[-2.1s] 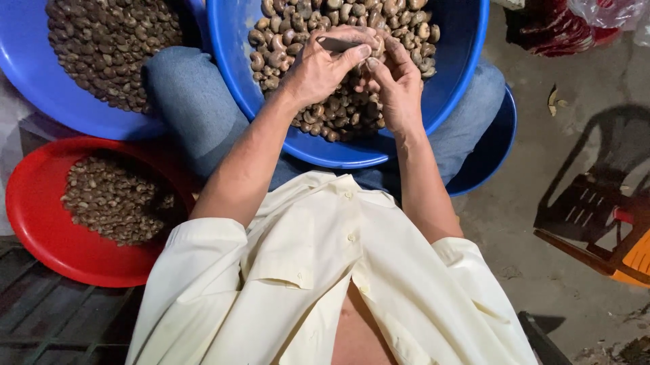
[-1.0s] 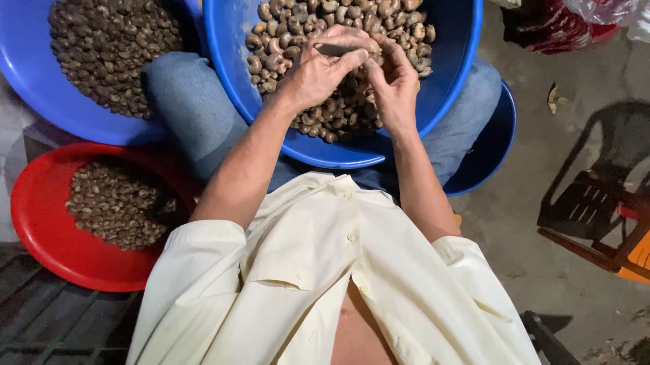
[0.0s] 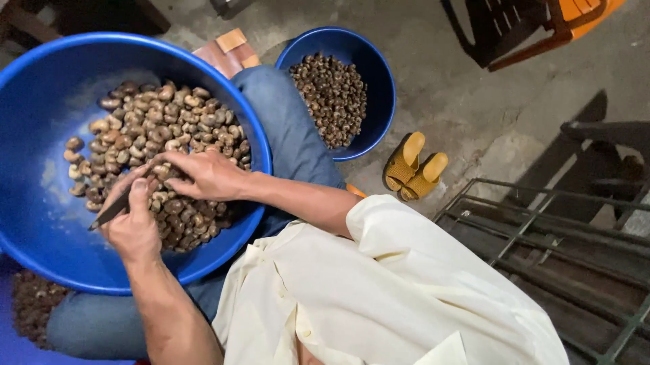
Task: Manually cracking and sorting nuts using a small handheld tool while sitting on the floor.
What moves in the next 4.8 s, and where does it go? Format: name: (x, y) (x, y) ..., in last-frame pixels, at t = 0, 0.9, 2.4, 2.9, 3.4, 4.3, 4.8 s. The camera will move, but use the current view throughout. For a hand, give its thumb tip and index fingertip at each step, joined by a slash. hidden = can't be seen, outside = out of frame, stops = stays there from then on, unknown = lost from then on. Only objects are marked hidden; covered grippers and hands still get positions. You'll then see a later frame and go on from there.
small dark metal knife: (114, 208) (114, 209) (121, 207) (114, 208) (110, 208) (141, 179) hidden
left hand: (141, 184)/(139, 172) (139, 184)/(134, 172) (148, 186)/(147, 175) (139, 187)/(136, 176) (130, 187)/(127, 178) (153, 159)/(165, 156) (142, 170)/(149, 158)
right hand: (178, 183)/(160, 158) (168, 184)/(157, 162) (166, 172)/(168, 177) (165, 170)/(163, 170) (192, 160)/(190, 139) (199, 145)/(186, 119) (204, 158)/(186, 142)

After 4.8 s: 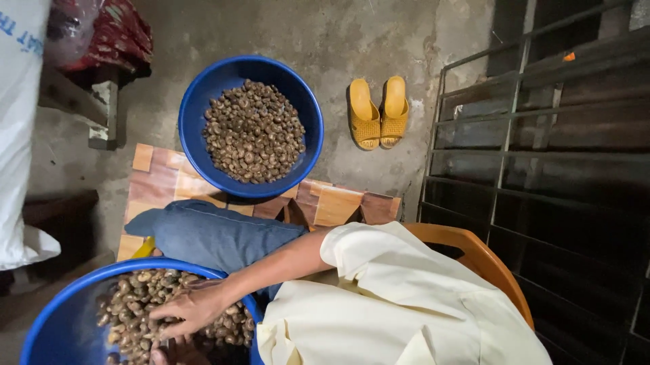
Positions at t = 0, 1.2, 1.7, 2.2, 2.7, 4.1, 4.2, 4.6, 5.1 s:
small dark metal knife: hidden outside outside outside outside (165, 358) (164, 357) outside outside
brown cashew nut: hidden hidden hidden hidden hidden hidden hidden (155, 320) (157, 336)
left hand: (154, 350)/(157, 331) (170, 353)/(173, 337) (174, 348)/(173, 334) (177, 348)/(177, 333) (179, 344)/(175, 333) (164, 347)/(160, 334) (163, 348)/(159, 334) (153, 356)/(149, 343) (159, 351)/(153, 342)
right hand: (170, 333)/(155, 324) (190, 324)/(181, 311) (189, 327)/(185, 312) (187, 325)/(190, 308) (195, 318)/(180, 301) (144, 310)/(113, 318) (152, 289)/(128, 295) (161, 324)/(151, 315) (163, 335)/(155, 330)

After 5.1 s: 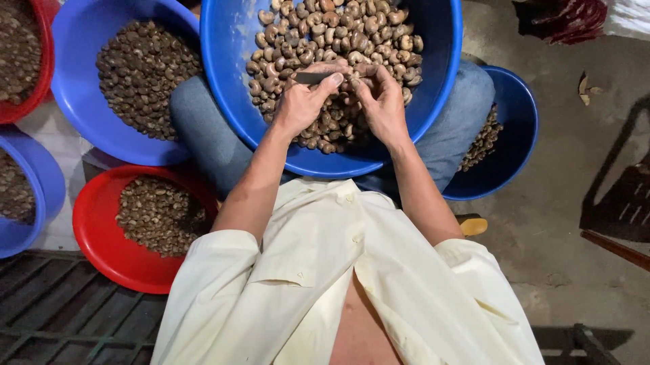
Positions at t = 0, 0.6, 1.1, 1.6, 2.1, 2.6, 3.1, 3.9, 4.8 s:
right hand: (356, 84)/(356, 71) (358, 83)/(357, 76) (357, 83)/(357, 72) (351, 86)/(356, 77) (349, 87)/(355, 86) (351, 85)/(353, 71) (351, 83)/(346, 76) (453, 79)/(463, 62) (360, 75)/(355, 65)

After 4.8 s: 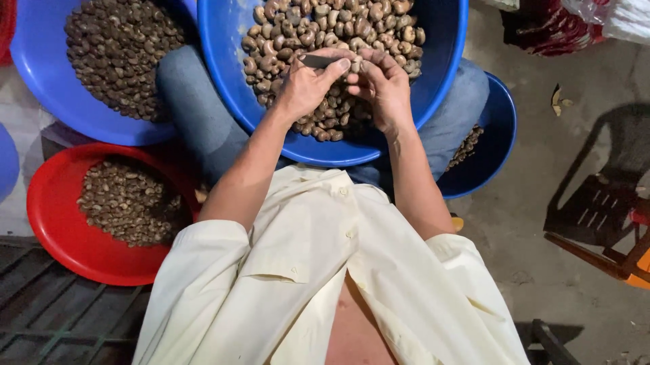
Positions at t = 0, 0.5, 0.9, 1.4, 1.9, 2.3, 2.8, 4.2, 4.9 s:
small dark metal knife: (320, 62) (321, 63) (322, 59) (314, 58) (308, 53) (313, 53) (317, 59) (325, 65) (322, 68)
left hand: (345, 66)/(353, 57) (347, 64)/(354, 56) (347, 63)/(354, 56) (344, 62)/(353, 54) (339, 54)/(346, 44) (335, 53)/(340, 43) (334, 61)/(340, 50) (348, 71)/(355, 63) (350, 75)/(356, 69)
right hand: (366, 64)/(362, 53) (355, 74)/(359, 48) (351, 74)/(359, 56) (360, 67)/(356, 54) (392, 63)/(392, 45) (516, 105)/(528, 99) (380, 62)/(394, 34) (360, 75)/(363, 61) (361, 79)/(361, 64)

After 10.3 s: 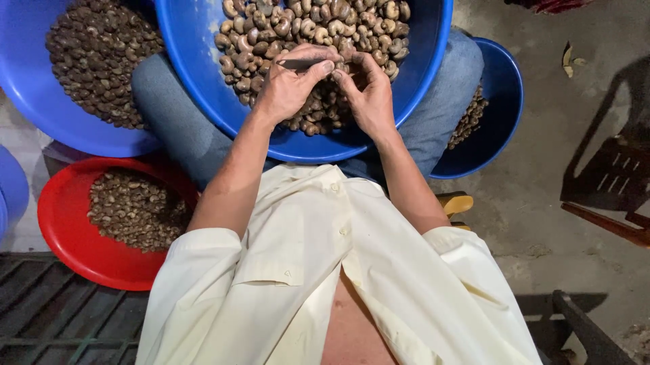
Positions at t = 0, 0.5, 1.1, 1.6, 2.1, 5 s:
small dark metal knife: (301, 64) (289, 63) (286, 63) (303, 63) (304, 55) hidden
left hand: (328, 66)/(335, 58) (317, 61)/(321, 52) (305, 63)/(309, 53) (316, 62)/(319, 48) (331, 48)/(337, 38) unknown
right hand: (337, 75)/(342, 56) (358, 70)/(362, 57) (500, 84)/(496, 91) (343, 35)/outside (358, 52)/(356, 49) (376, 32)/(377, 23)

